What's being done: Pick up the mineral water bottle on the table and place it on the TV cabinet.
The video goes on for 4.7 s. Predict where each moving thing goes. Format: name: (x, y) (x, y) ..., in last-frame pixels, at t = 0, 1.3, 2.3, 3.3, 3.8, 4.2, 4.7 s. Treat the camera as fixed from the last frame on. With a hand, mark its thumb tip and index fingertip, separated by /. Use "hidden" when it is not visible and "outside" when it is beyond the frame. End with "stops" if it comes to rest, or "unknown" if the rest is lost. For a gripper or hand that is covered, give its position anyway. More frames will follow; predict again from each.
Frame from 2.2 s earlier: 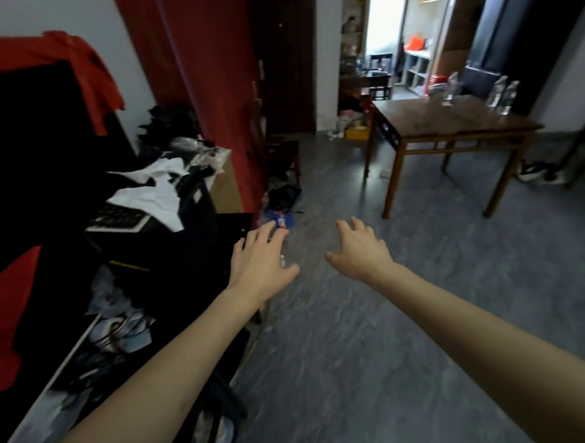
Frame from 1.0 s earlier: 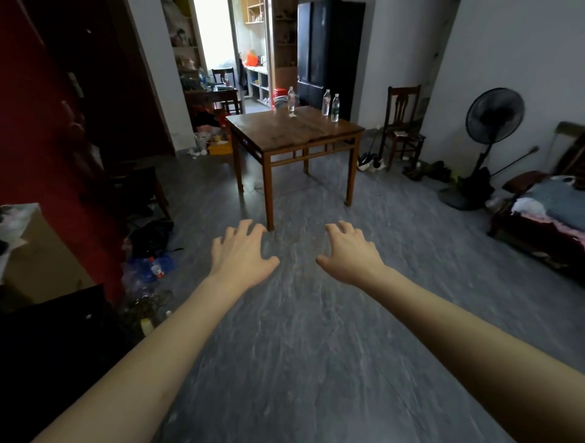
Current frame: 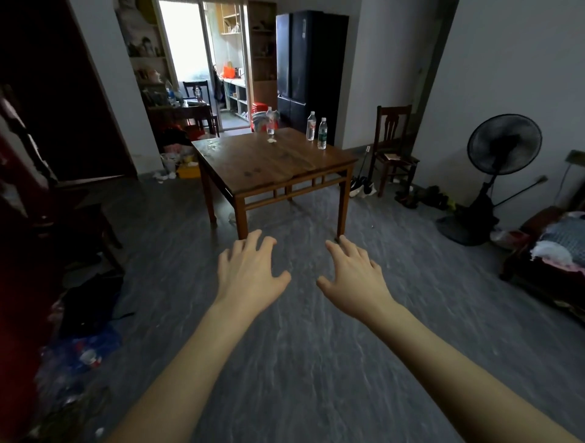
green-label water bottle: (323, 134) (323, 134) (323, 134) (323, 134) (323, 135) (323, 133) (314, 106)
left hand: (291, 267)/(274, 235) (309, 148)/(302, 138) (323, 129)/(320, 123) (324, 130)/(319, 127) (326, 138)/(317, 135) (327, 137)/(322, 132) (319, 111)/(312, 105)
right hand: (316, 274)/(329, 236) (321, 147)/(326, 135) (334, 127)/(339, 120) (330, 127)/(332, 124) (327, 141)/(329, 140) (327, 141)/(328, 141) (319, 122)/(315, 128)

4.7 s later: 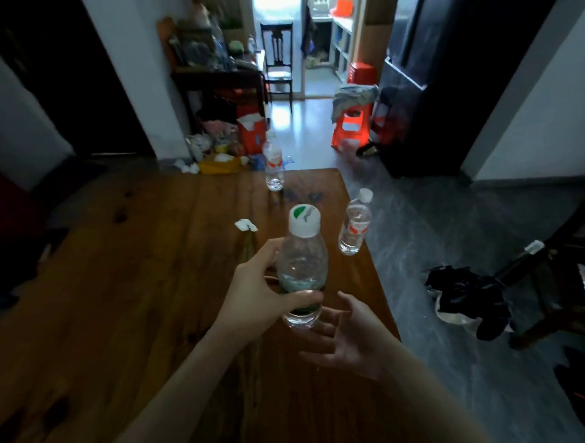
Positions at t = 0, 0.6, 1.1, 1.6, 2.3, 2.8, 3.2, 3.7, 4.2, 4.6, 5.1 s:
green-label water bottle: (303, 268) outside hidden hidden hidden hidden hidden hidden hidden hidden hidden
left hand: (320, 299)/(301, 248) outside unknown
right hand: (337, 295)/(310, 314) (58, 323)/(37, 370) outside unknown

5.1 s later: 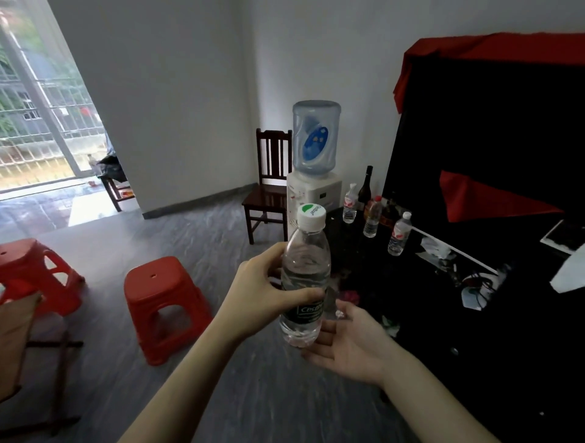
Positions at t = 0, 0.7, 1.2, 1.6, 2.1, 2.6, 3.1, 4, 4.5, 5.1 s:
green-label water bottle: (305, 278) (299, 169) (317, 156) (332, 144) (343, 165) (355, 197) (358, 216) stops
left hand: (319, 292)/(309, 251) (304, 182)/(303, 161) (321, 166)/(321, 152) (336, 154)/(337, 143) (344, 173)/(350, 167) (353, 206)/(361, 200) (356, 225)/(364, 218) (369, 176)/(375, 166) (385, 158)/(392, 146) (391, 200)/(411, 187)
right hand: (332, 302)/(304, 327) (320, 204)/(303, 219) (332, 184)/(317, 196) (341, 172)/(328, 182) (354, 194)/(340, 200) (363, 225)/(351, 230) (368, 237)/(358, 243) (391, 183)/(389, 186) (401, 161)/(420, 150) (397, 204)/(426, 202)

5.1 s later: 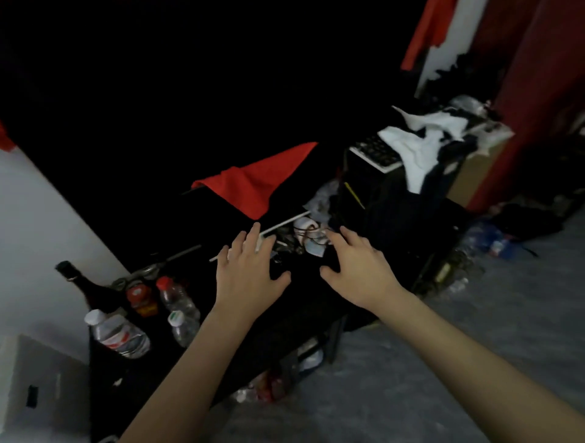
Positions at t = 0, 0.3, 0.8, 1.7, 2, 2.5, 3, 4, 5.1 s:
left hand: (292, 272)/(273, 233) (417, 269)/(402, 227) outside outside outside outside outside unknown
right hand: (320, 268)/(327, 230) (447, 274)/(461, 238) outside outside outside unknown

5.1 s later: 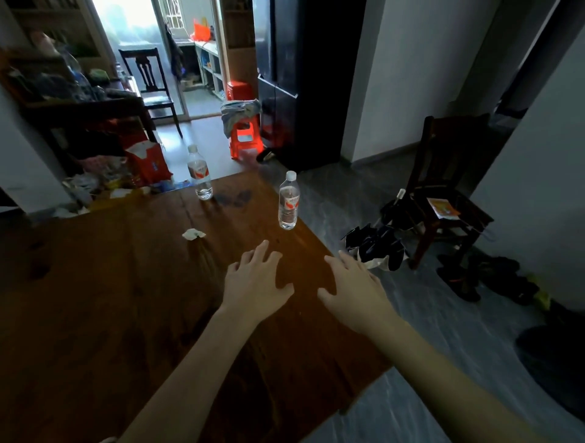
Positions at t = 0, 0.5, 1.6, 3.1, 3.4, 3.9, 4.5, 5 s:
red-label water bottle with white cap: (289, 202) (289, 202) (289, 200) (272, 164) (268, 170) (246, 178) (135, 237) hidden
left hand: (296, 282)/(283, 248) (294, 238)/(279, 218) (298, 209)/(281, 196) (285, 170)/(263, 157) (281, 178)/(259, 161) (257, 189)/(234, 161) (165, 239)/(105, 222) unknown
right hand: (317, 286)/(327, 249) (312, 235)/(314, 213) (307, 230)/(307, 218) (290, 196)/(275, 214) (290, 202)/(272, 221) (276, 205)/(254, 233) (182, 253)/(170, 294) outside

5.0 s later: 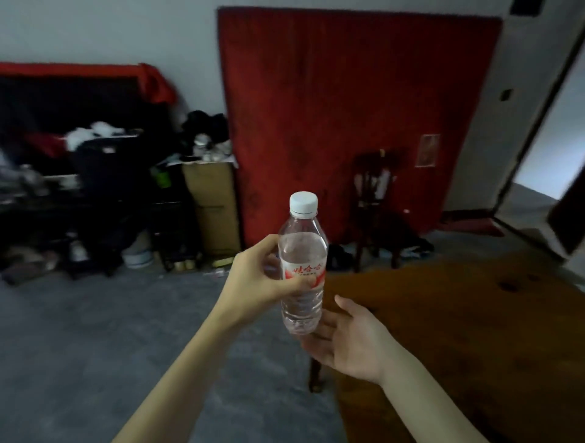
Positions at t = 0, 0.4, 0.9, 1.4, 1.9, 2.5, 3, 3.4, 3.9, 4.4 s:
red-label water bottle with white cap: (303, 265) (63, 283) outside outside outside outside outside outside outside outside
left hand: (313, 284)/(302, 252) (76, 299)/(71, 264) outside outside outside outside outside outside outside outside
right hand: (334, 298)/(305, 314) (145, 303)/(117, 336) (14, 321)/outside (19, 284)/outside outside outside outside outside outside outside

